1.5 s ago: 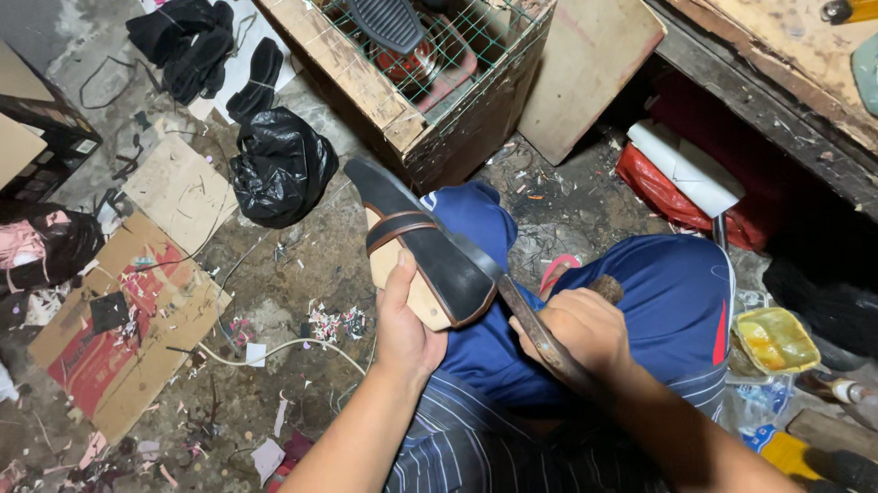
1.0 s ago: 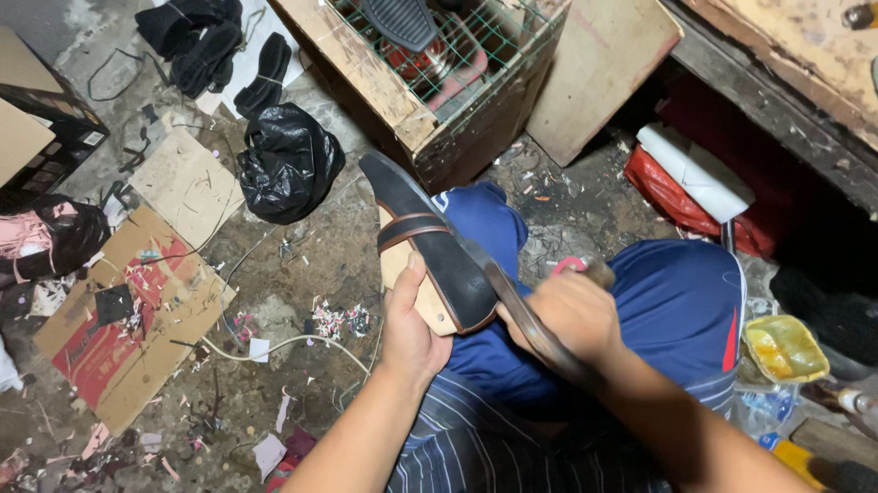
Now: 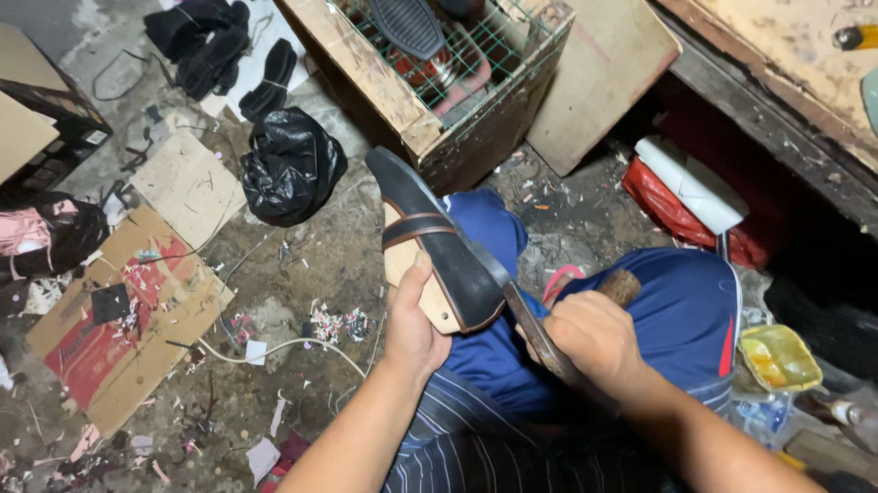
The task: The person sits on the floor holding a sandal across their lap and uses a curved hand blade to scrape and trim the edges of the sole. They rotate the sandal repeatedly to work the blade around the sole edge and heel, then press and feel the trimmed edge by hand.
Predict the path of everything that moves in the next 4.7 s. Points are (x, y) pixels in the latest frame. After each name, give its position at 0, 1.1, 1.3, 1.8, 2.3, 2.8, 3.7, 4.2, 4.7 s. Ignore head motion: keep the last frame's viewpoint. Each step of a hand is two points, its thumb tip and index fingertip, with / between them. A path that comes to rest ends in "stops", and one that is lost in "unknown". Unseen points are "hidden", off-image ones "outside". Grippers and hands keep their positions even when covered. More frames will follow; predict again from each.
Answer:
black sandal with brown-edged straps on a wooden last: (434, 245) (430, 243) (430, 244) (436, 246) (445, 262) (440, 289) (453, 289) (509, 329) (476, 325)
cobbler's hammer with curved metal head and wooden handle: (551, 345) (538, 319) (539, 287) (593, 242) (616, 302) (583, 362) (571, 384) (609, 379) (590, 394)
left hand: (422, 257)/(434, 234) (417, 255)/(431, 232) (420, 257)/(433, 235) (411, 252)/(437, 229) (430, 303)/(459, 241) (417, 213)/(404, 209) (430, 206)/(426, 210) (494, 250)/(496, 243) (471, 232)/(457, 219)
right hand: (529, 344)/(535, 333) (502, 295)/(520, 291) (501, 284)/(507, 269) (561, 229)/(559, 231) (556, 333)/(571, 291) (540, 362)/(550, 351) (529, 357)/(552, 355) (569, 388)/(603, 361) (561, 388)/(577, 373)

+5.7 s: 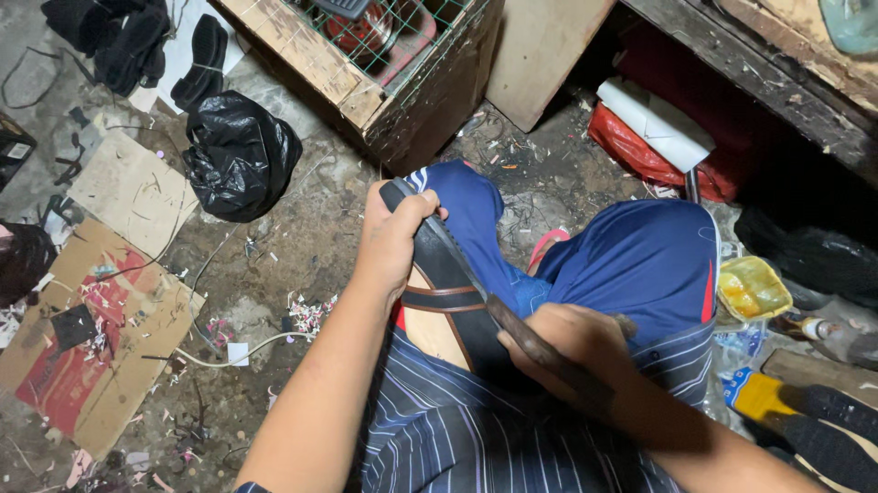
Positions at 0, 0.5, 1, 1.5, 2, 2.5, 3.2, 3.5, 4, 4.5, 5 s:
black sandal with brown-edged straps on a wooden last: (447, 294) (447, 295) (451, 285) (454, 276) (458, 277) (463, 276) (470, 271) (464, 277) (470, 279) (453, 280) (455, 277)
cobbler's hammer with curved metal head and wooden handle: (546, 353) (566, 347) (536, 322) (530, 308) (531, 297) (544, 299) (522, 210) (562, 327) (510, 206) (533, 219) (565, 247)
left hand: (429, 197)/(415, 190) (429, 196)/(416, 188) (416, 172)/(422, 174) (435, 170)/(432, 171) (437, 173)/(434, 173) (434, 154)/(458, 174) (438, 140)/(463, 172) (430, 153)/(450, 181) (436, 154)/(462, 181) (422, 165)/(433, 184) (414, 167)/(424, 183)
right hand: (508, 344)/(527, 341) (527, 350)/(542, 352) (500, 319)/(526, 324) (489, 288)/(504, 291) (483, 278)/(502, 283) (503, 288)/(524, 298) (481, 216)/(491, 221) (520, 313)/(544, 323) (467, 208)/(484, 189) (516, 227)/(523, 194) (528, 275)/(526, 252)

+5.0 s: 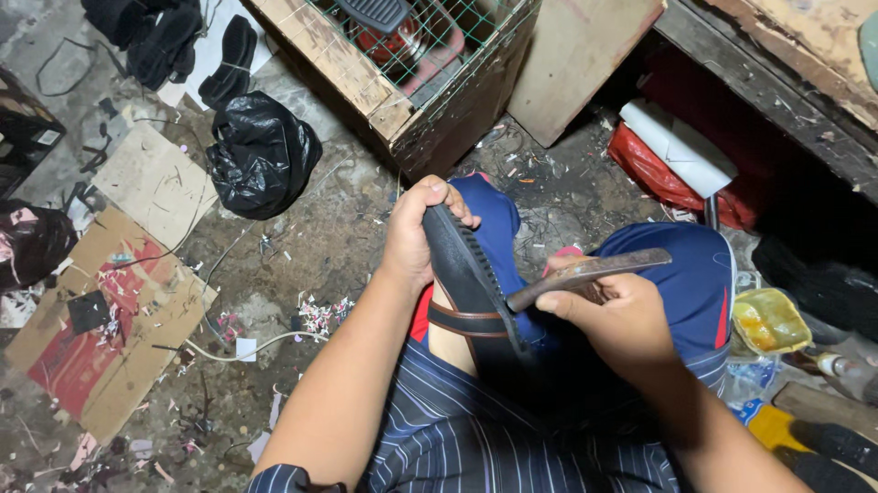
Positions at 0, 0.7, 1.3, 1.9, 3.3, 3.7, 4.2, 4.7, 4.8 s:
black sandal with brown-edged straps on a wooden last: (471, 299) (473, 287) (485, 279) (428, 278) (422, 249) (424, 248) (446, 260) (444, 263) (437, 260)
cobbler's hammer with curved metal head and wooden handle: (584, 277) (567, 253) (542, 143) (595, 278) (498, 308) (495, 294) (527, 233) (519, 238) (517, 244)
left hand: (437, 186)/(446, 202) (441, 174)/(453, 189) (457, 164)/(474, 180) (322, 98)/(387, 158) (353, 98)/(404, 144) (362, 101)/(412, 148) (384, 117)/(431, 165) (383, 118)/(427, 164) (370, 110)/(416, 156)
right hand: (545, 303)/(544, 278) (507, 267)/(522, 258) (485, 174)/(489, 175) (565, 288)/(576, 277) (458, 296)/(500, 296) (462, 287)/(496, 289) (477, 236)/(490, 233) (472, 234)/(481, 227) (471, 242)/(474, 223)

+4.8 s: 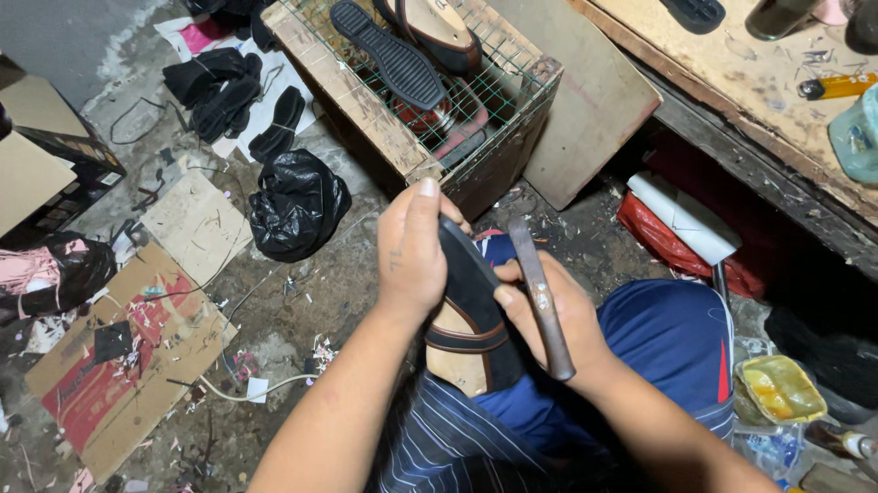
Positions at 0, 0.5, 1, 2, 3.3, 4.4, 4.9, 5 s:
black sandal with brown-edged straps on a wooden last: (471, 308) (469, 307) (457, 307) (480, 354) (551, 396) (602, 404) (578, 353) (576, 354)
cobbler's hammer with curved metal head and wooden handle: (540, 299) (541, 301) (544, 298) (577, 378) (650, 379) (678, 468) (739, 456) (754, 469)
left hand: (425, 183)/(457, 219) (420, 181)/(451, 218) (387, 177)/(414, 207) (452, 225)/(465, 253) (582, 333)/(566, 300) (658, 454)/(632, 331) (585, 404)/(570, 330) (586, 405)/(570, 329)
right hand: (499, 294)/(502, 278) (501, 296)/(500, 274) (507, 297)/(509, 284) (539, 375)/(552, 359) (590, 363)/(613, 331) (615, 449)/(653, 396) (685, 442)/(693, 426) (693, 450)/(704, 440)

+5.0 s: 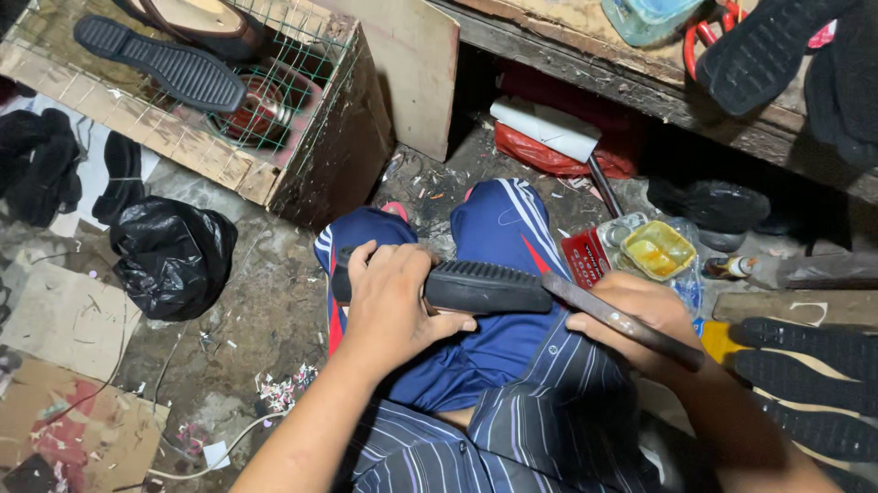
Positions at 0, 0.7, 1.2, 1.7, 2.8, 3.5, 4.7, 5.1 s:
cobbler's hammer with curved metal head and wooden handle: (621, 322) (532, 294) (523, 286) (518, 275) (550, 262) (536, 263) (529, 271) (527, 271)
left hand: (473, 329)/(433, 267) (477, 319)/(435, 265) (475, 318)/(436, 259) (474, 313)/(437, 239) (425, 302)/(384, 242) (425, 308)/(383, 244) stops
right hand: (573, 328)/(581, 315) (505, 297)/(495, 291) (502, 292)/(499, 285) (501, 282)/(503, 276) (522, 277)/(526, 254) (510, 283)/(525, 266) (502, 290)/(508, 270) (505, 289)/(509, 270)

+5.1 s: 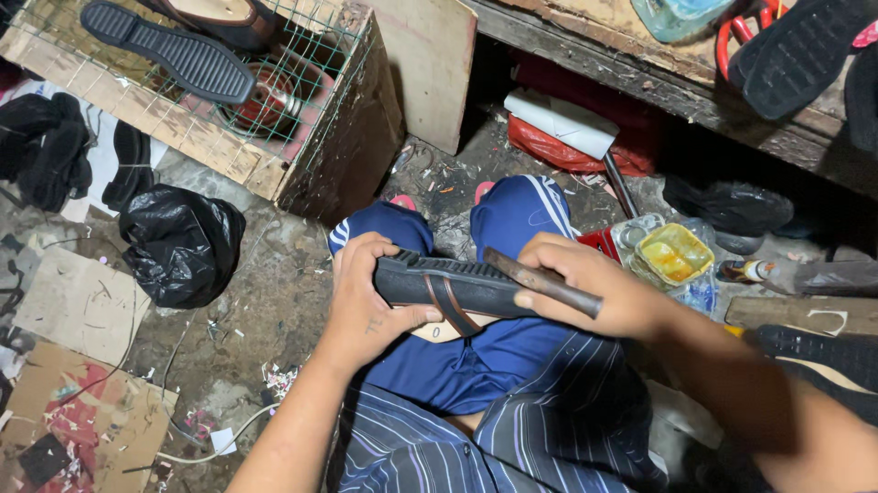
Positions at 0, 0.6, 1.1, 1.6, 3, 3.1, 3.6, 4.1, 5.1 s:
cobbler's hammer with curved metal head and wooden handle: (542, 282) (553, 285) (543, 281) (530, 280) (556, 275) (555, 275) (556, 275) (583, 285) (534, 369)
left hand: (434, 319)/(392, 251) (434, 320)/(390, 254) (433, 320)/(390, 253) (434, 319)/(388, 252) (511, 326)/(513, 304) (510, 327)/(513, 305) (509, 322)/(514, 298) (511, 316)/(494, 283) (505, 312)/(469, 249)
right hand: (518, 301)/(523, 280) (540, 317)/(536, 284) (520, 305)/(527, 282) (509, 302)/(517, 282) (540, 302)/(529, 276) (539, 301)/(528, 275) (539, 301)/(531, 277) (555, 297)/(568, 269) (524, 288)/(525, 259)

